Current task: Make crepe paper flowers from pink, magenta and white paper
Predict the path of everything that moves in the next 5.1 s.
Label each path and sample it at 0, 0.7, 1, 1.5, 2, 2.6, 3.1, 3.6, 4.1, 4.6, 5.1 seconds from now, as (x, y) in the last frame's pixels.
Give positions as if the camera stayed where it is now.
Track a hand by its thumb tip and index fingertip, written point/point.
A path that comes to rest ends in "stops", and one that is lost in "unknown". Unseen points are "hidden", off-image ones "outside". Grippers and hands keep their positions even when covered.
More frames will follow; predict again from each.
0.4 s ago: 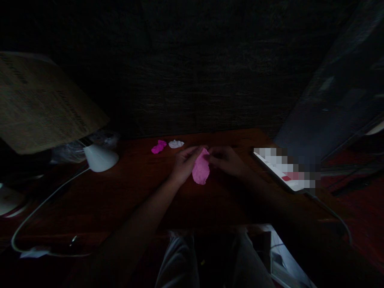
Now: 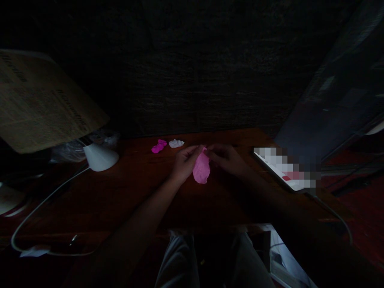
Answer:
large pink crepe paper piece: (202, 166) (204, 162) (204, 164) (204, 163) (203, 166) (201, 163) (204, 144) (198, 141) stops
left hand: (204, 147)/(206, 147) (206, 150)/(205, 153) (205, 149)/(203, 156) (205, 148)/(201, 158) (207, 150)/(204, 159) (203, 145)/(203, 156) (204, 147)/(201, 157) (201, 145)/(197, 154) (204, 147)/(202, 154) (204, 147)/(199, 157) (203, 147)/(196, 157)
right hand: (204, 152)/(204, 156) (207, 148)/(206, 149) (207, 149)/(205, 150) (207, 147)/(206, 150) (208, 146)/(206, 151) (206, 148)/(206, 155) (212, 139)/(214, 151) (205, 152)/(210, 161) (204, 150)/(206, 160) (201, 157)/(204, 166) (197, 160)/(199, 172)

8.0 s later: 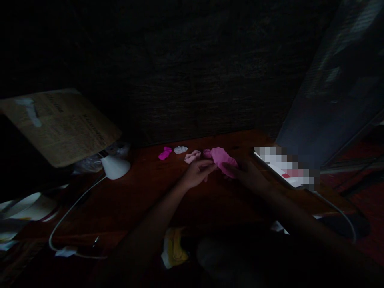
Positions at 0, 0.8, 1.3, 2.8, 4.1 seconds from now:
large pink crepe paper piece: (223, 161) (219, 175) (219, 176) (222, 180) (222, 179)
left hand: (217, 166)/(216, 171) (218, 165)/(215, 165) (217, 164)/(215, 160) (220, 167)/(219, 164) (220, 167)/(218, 165)
right hand: (220, 165)/(222, 171) (222, 166)/(220, 162) (224, 165)/(219, 160) (222, 165)/(219, 163) (221, 167)/(220, 164)

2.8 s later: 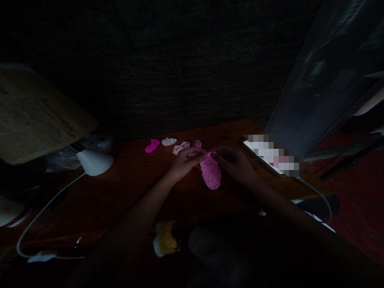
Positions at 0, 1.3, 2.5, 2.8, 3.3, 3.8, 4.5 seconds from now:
large pink crepe paper piece: (211, 170) (210, 169) (210, 165) (210, 164) (210, 162) (210, 160) (211, 156)

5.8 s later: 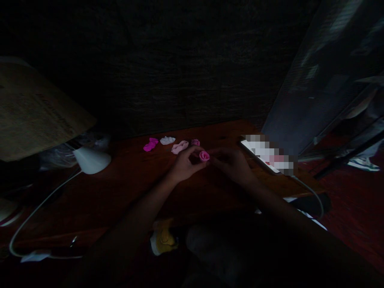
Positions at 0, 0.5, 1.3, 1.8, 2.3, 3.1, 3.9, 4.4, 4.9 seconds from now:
large pink crepe paper piece: (204, 156) (201, 153) (205, 158) (203, 156) (203, 156) (188, 120) (179, 139) (176, 138) (174, 139)
pale pink crepe paper piece: (179, 147) (179, 147) (179, 147) (179, 147) (179, 147) (181, 146) (175, 139) (174, 139) (175, 133)
left hand: (208, 162)/(205, 154) (209, 159)/(204, 151) (210, 164)/(207, 156) (209, 161)/(207, 154) (210, 163)/(204, 149) (186, 153)/(182, 137) (182, 146)/(175, 126) (182, 145)/(177, 133) (181, 144)/(178, 130)
right hand: (210, 159)/(206, 155) (208, 164)/(204, 156) (207, 171)/(203, 156) (205, 165)/(203, 151) (204, 165)/(201, 148) (187, 128)/(188, 121) (179, 144)/(175, 135) (177, 144)/(174, 135) (176, 143)/(174, 137)

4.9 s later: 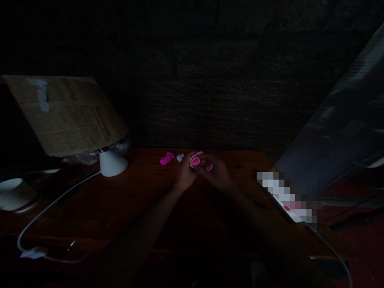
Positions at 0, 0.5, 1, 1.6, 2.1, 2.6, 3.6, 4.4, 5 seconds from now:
large pink crepe paper piece: (195, 162) (196, 161) (193, 163) (196, 161) (206, 155) (218, 156) (222, 161) (219, 160) (218, 158)
pale pink crepe paper piece: (196, 155) (193, 157) (197, 157) (193, 155) (195, 163) (194, 164) (189, 164) stops
left hand: (199, 166)/(199, 153) (200, 165)/(198, 153) (199, 167)/(196, 156) (199, 167)/(192, 155) (204, 170)/(193, 153) (203, 170)/(191, 152) (214, 180)/(218, 168) (208, 172)/(212, 164) (206, 173)/(208, 160)
right hand: (196, 167)/(196, 160) (198, 166)/(196, 159) (194, 170)/(193, 161) (195, 168)/(195, 158) (203, 159)/(205, 152) (215, 154)/(214, 154) (213, 159)/(221, 169) (212, 162)/(213, 160) (214, 162)/(215, 159)

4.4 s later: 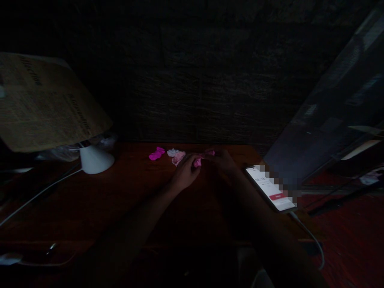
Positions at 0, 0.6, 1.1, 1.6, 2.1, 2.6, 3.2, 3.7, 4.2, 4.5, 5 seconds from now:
large pink crepe paper piece: (209, 154) (208, 152) (207, 156) (207, 152) (199, 153) (194, 152) stops
left hand: (198, 166)/(202, 158) (196, 167)/(199, 154) (199, 167)/(201, 156) (206, 174)/(206, 161) (196, 160)/(197, 152) (197, 159)/(193, 146) (198, 158)/(194, 147) (197, 157)/(193, 147) (197, 157)/(193, 145) (191, 153)/(190, 143) (196, 155)/(192, 146)
right hand: (203, 156)/(204, 154) (204, 156)/(205, 153) (204, 162)/(204, 153) (204, 155)/(205, 153) (196, 155)/(197, 151) (198, 154)/(196, 153) (197, 154)/(195, 152) (199, 153)/(196, 152) stops

